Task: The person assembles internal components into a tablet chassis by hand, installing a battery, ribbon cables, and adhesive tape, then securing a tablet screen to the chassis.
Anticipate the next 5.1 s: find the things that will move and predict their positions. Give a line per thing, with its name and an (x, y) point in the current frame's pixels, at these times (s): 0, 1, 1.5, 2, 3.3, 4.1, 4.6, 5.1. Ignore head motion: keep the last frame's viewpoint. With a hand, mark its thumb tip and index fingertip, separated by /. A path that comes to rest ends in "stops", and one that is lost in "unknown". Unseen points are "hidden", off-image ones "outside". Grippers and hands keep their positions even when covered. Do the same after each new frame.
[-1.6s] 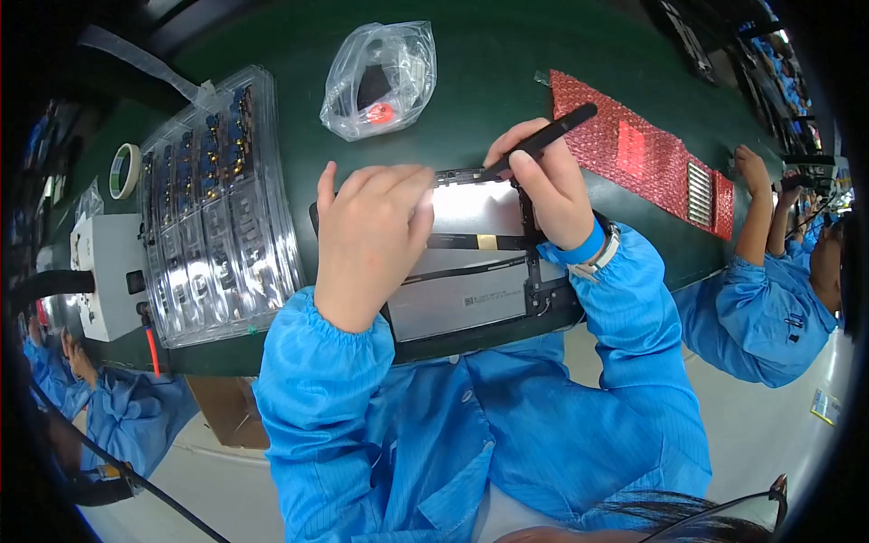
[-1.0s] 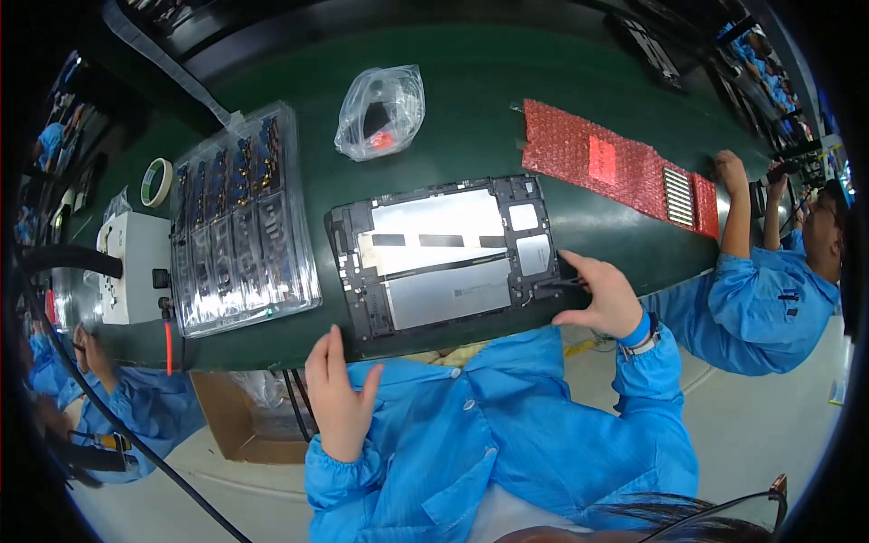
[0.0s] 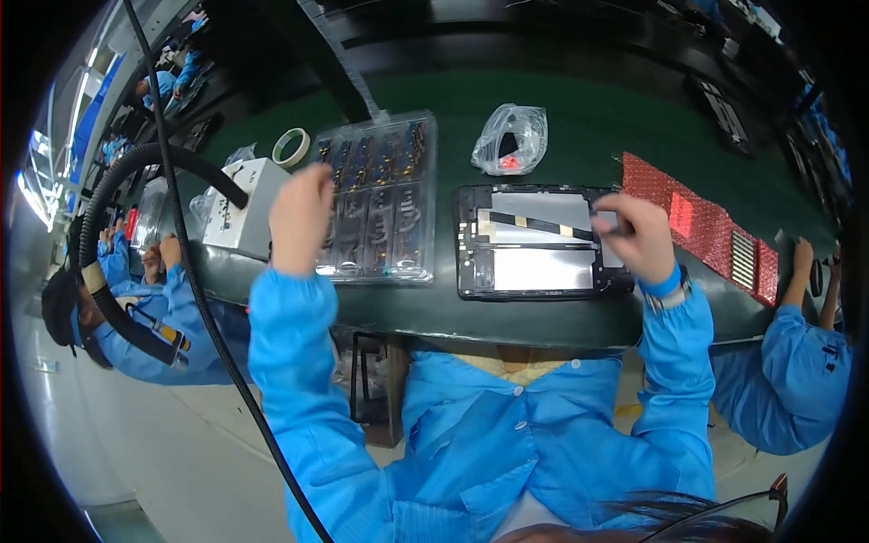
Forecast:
black tweezers: (611, 231) (630, 194) (640, 158) (685, 136) (593, 221) (602, 152) (602, 175) (648, 159)
black ribbon cable: hidden (310, 148) (384, 132) (610, 130) (556, 145) (561, 124) (538, 153) (581, 141)
left hand: (328, 182)/(328, 172) (305, 148)/(310, 139) (326, 96)/(325, 73) (573, 168)/(610, 152) (528, 144)/(553, 122) (302, 372)/(299, 370) (489, 126)/(482, 83) (562, 143)/(571, 103)
right hand: (602, 230)/(602, 208) (623, 184)/(623, 180) (606, 152)/(570, 148) (630, 136)/(616, 98) (573, 181)/(573, 147) (594, 153)/(589, 129) (549, 199)/(544, 184) (584, 158)/(581, 128)

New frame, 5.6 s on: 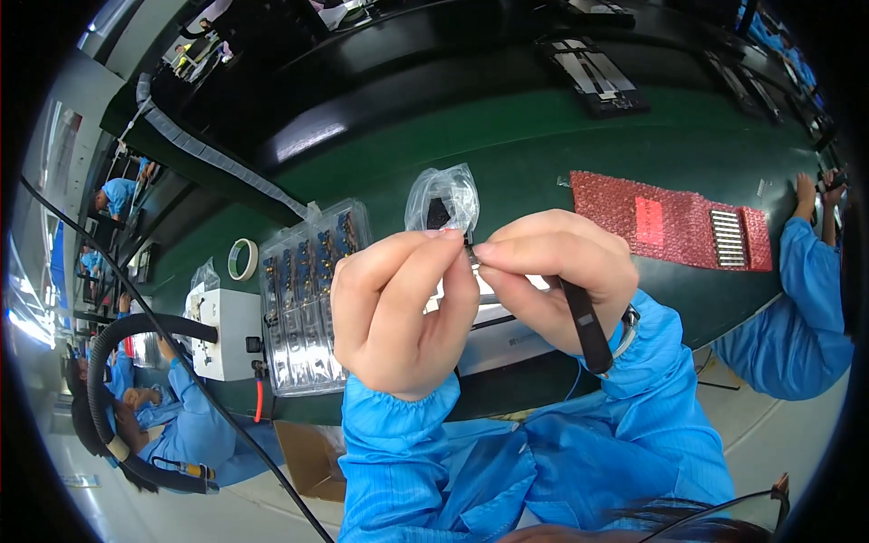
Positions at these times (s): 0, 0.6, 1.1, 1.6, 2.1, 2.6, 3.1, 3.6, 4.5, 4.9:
black tablet chassis with screen: (496, 315) (496, 315) (496, 315) (496, 315) (496, 315) (496, 315) (496, 315) (511, 322) (519, 322) (526, 325)
black tweezers: (584, 320) (700, 229) (744, 222) (653, 181) (529, 294) (528, 314) (530, 307) (604, 275) (571, 272) (565, 268)
black ribbon cable: (471, 252) (607, 186) (633, 186) (595, 180) (520, 255) (533, 265) (536, 276) (542, 279) (523, 272) (520, 264)
left hand: (455, 251)/(449, 235) (333, 378)/(332, 374) (359, 389)/(357, 381) (495, 270)/(481, 243) (500, 288)/(489, 258) (493, 294)/(485, 252) (493, 294)/(497, 252) (494, 306)/(497, 267) (482, 304)/(495, 289) (494, 307)/(501, 299)
right hand: (491, 283)/(484, 251) (621, 171)/(606, 139) (656, 180)/(655, 148) (583, 172)/(576, 154) (525, 274)/(515, 268) (528, 288)/(513, 276) (525, 286)/(515, 273) (594, 274)/(587, 251) (579, 266)/(572, 247) (580, 267)/(570, 244)

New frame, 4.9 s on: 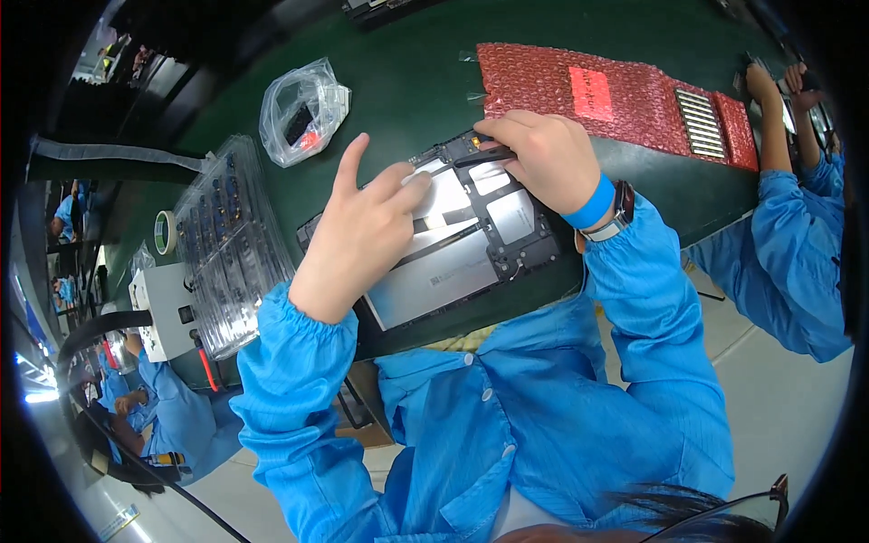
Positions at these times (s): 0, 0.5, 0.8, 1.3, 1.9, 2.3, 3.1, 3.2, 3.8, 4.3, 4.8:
black tablet chassis with screen: (432, 233) (422, 238) (408, 251) (412, 251) outside (377, 30) (354, 183) (395, 216) (409, 237) (425, 211) outside
black tweezers: (483, 157) (531, 151) (439, 185) (433, 188) hidden hidden (399, 55) (400, 130) (473, 167) (615, 183) (588, 125)
left hand: (394, 217)/(403, 205) (387, 281)/(395, 246) (436, 344)/(456, 307) (433, 330)/(447, 302) (379, 257)/(348, 85) (419, 171)/(475, 82) (477, 239)/(463, 210) (459, 250)/(459, 227) (395, 373)/(381, 338) (368, 333)/(339, 300) (408, 140)/(375, 97)
right hand: (504, 154)/(485, 127) (513, 127)/(495, 105) (445, 164)/(407, 157) (438, 171)/(413, 170) (401, 2)/outside outside (422, 54)/(361, 56) (430, 133)/(389, 138) (486, 150)/(418, 118) (577, 186)/(568, 160) outside

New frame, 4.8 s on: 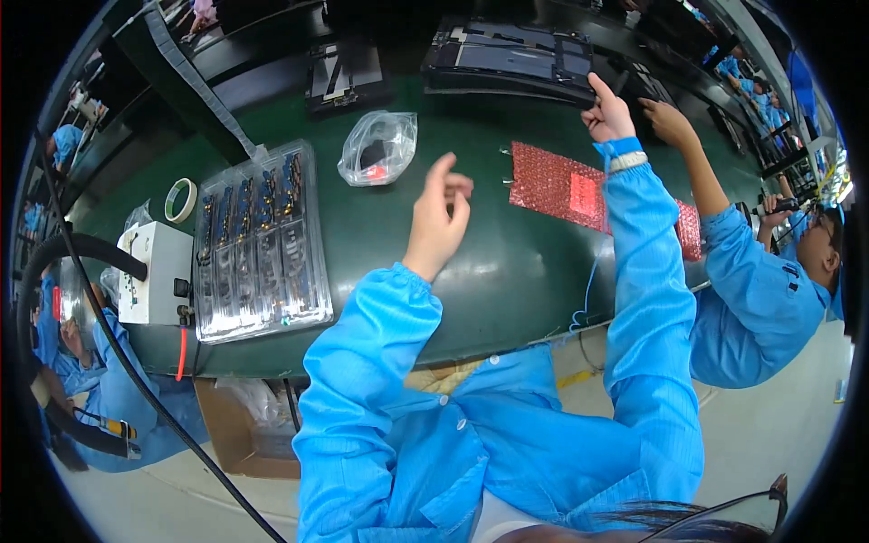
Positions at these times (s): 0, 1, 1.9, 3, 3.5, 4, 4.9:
black tablet chassis with screen: (511, 58) (406, 47) stops
black tweezers: (588, 215) (554, 100) (459, 212) (462, 214) (460, 211) (461, 213) (467, 211)
left hand: (461, 196)/(449, 156) (435, 196)/(451, 181) (132, 452)/(152, 476) unknown
right hand: (589, 72)/(600, 93) (512, 98)/(496, 79) (439, 217)/(418, 217) stops

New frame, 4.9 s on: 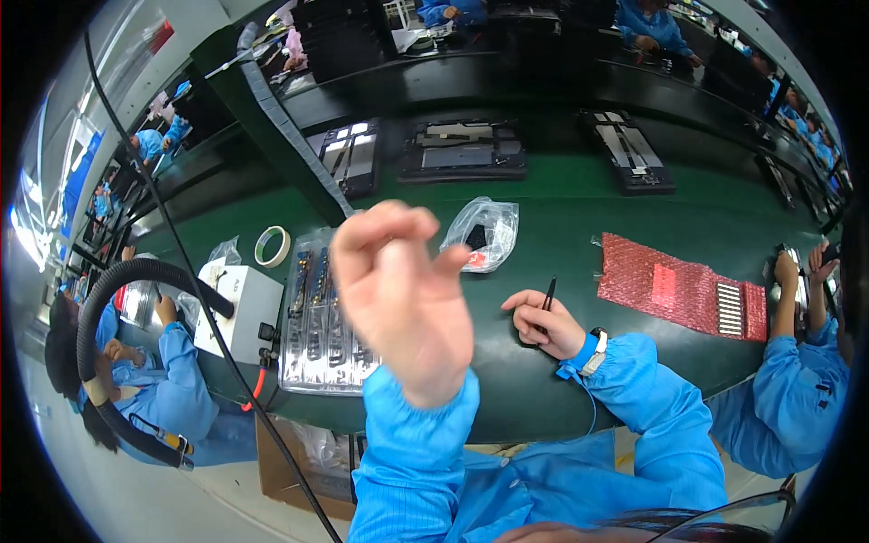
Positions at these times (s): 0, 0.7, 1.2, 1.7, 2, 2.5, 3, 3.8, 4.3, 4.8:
black tablet chassis with screen: (626, 151) (626, 151) (626, 151) (626, 151) (626, 151) (626, 151) (554, 126) (595, 217) (557, 363) (505, 353)
left hand: (382, 261)/(364, 236) (416, 252)/(411, 251) outside/(340, 536) outside outside (248, 539)/(334, 503) (224, 406)/(313, 442) (283, 344)/(338, 434) (308, 464)/(348, 440) (474, 471)/(430, 427)
right hand: (519, 311)/(501, 309) (517, 309)/(499, 308) (513, 316)/(496, 311) (520, 305)/(504, 303) (513, 321)/(498, 319) (591, 188)/(596, 193) (569, 137)/(570, 152) (650, 239)/(641, 244) (550, 435)/(555, 422) (560, 375)/(554, 346)

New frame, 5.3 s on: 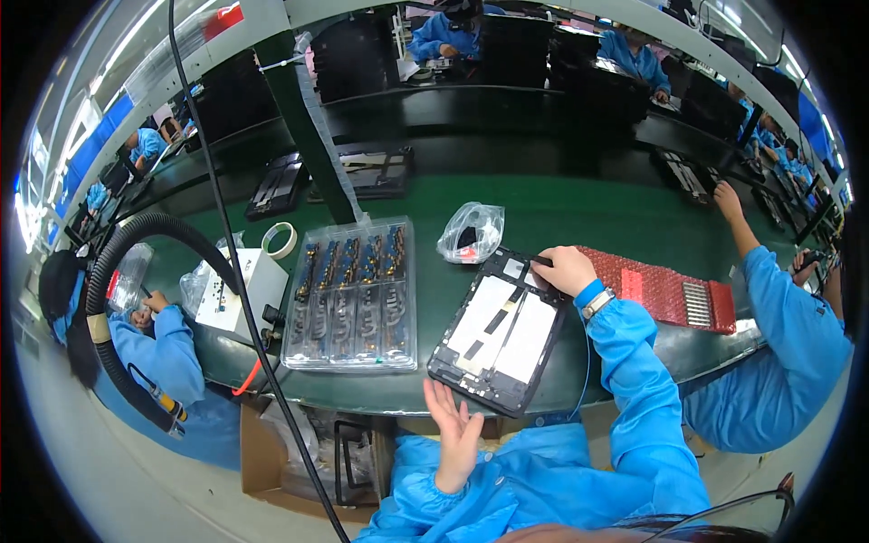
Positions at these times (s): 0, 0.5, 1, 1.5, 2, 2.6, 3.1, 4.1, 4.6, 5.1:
black tablet chassis with screen: (500, 330) (503, 320) (499, 315) (514, 311) (525, 341) (512, 338) stops
black tweezers: hidden hidden hidden hidden hidden hidden (491, 228) (487, 243) (542, 254) (491, 360)
left hand: (479, 415)/(422, 379) (490, 374)/(436, 328) (480, 356)/(437, 314) (502, 391)/(460, 337) (480, 404)/(477, 340) (510, 315)/(493, 265) (494, 293)/(472, 269) unknown
right hand: (536, 264)/(540, 262) (565, 284)/(567, 269) (553, 280)/(558, 272) (584, 275)/(580, 263) (600, 347)/(600, 319) (621, 255)/(594, 290) (478, 238)/(474, 229) (474, 254)/(469, 244) (504, 272)/(494, 256) (461, 380)/(447, 356)

